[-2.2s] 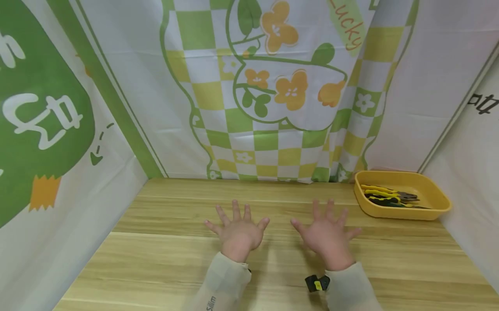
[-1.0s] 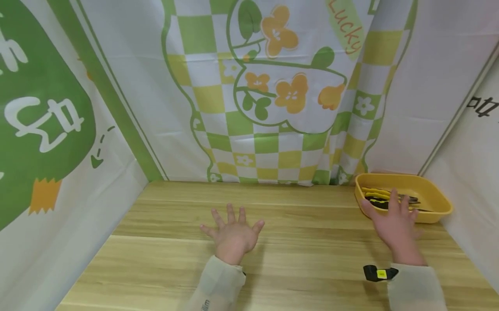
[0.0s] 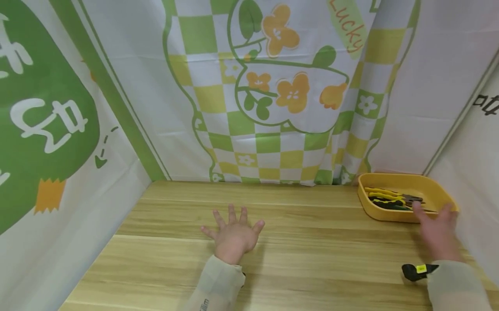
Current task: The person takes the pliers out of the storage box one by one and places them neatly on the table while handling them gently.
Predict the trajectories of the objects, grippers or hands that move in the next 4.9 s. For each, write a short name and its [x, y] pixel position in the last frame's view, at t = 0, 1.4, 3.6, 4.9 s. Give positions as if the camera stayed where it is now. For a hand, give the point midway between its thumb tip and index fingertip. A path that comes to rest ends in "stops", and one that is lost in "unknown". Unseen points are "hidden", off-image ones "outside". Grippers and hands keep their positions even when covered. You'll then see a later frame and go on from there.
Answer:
yellow plastic storage box: [407, 198] [406, 200] [360, 209] [319, 220]
left hand: [247, 212] [246, 214] [237, 210] [234, 209]
right hand: [425, 202] [437, 219] [384, 207] [346, 216]

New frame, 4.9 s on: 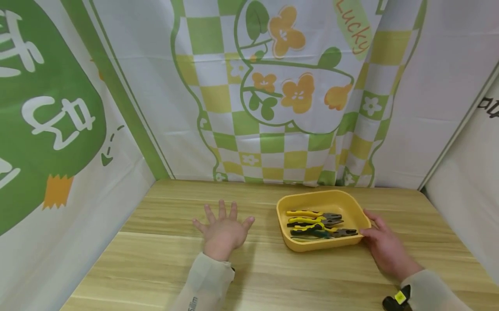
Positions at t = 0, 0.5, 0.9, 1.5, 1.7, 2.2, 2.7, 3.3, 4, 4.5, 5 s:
yellow plastic storage box: [323, 220] [310, 227] [301, 232] [287, 237] [285, 239] [281, 241] [280, 241] [279, 240] [278, 241] [278, 242] [281, 249]
left hand: [237, 208] [241, 210] [241, 213] [239, 218] [237, 221] [234, 225] [231, 223] unknown
right hand: [349, 216] [338, 224] [330, 230] [318, 241] [316, 242] [313, 245] [311, 241] [308, 240] [306, 236] [310, 240] [315, 247]

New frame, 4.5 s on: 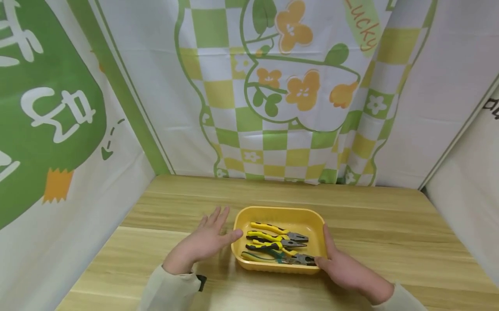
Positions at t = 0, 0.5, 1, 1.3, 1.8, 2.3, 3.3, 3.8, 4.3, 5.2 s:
yellow plastic storage box: [279, 240] [283, 246] [286, 254] stops
yellow and black needle-nose pliers: [277, 243] [277, 243] [277, 243] [277, 243] [277, 243] [277, 243] [277, 243] [277, 243] [277, 243] [283, 261]
right hand: [312, 238] [316, 245] [321, 252] stops

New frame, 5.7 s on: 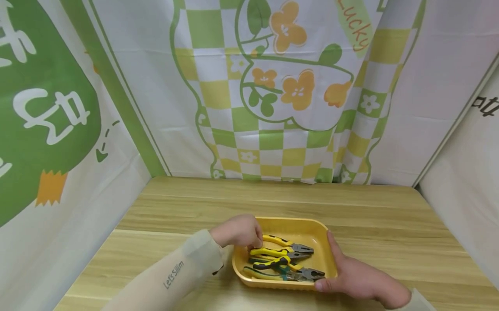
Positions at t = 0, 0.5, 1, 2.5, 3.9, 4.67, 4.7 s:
yellow and black needle-nose pliers: [281, 256] [283, 255] [285, 254] [271, 220] [193, 226] [197, 227] [197, 227]
left hand: [253, 245] [257, 246] [262, 239] [242, 209] [166, 230] [197, 229] [197, 230]

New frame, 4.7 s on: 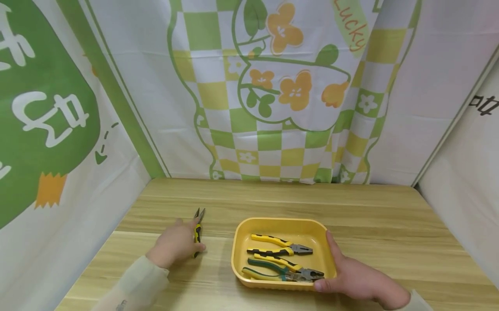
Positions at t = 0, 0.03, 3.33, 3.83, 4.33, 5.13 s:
yellow and black needle-nose pliers: [196, 228] [196, 228] hidden [116, 241] [118, 241] hidden

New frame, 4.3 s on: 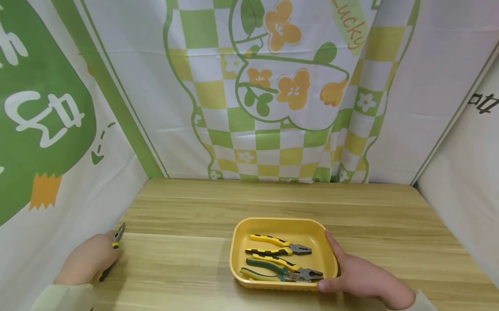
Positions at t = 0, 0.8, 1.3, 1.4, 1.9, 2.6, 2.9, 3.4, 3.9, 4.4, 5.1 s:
left hand: [119, 235] [183, 192] [237, 190] [247, 198] [264, 241] [266, 255] [264, 253] [259, 248] [252, 249] stops

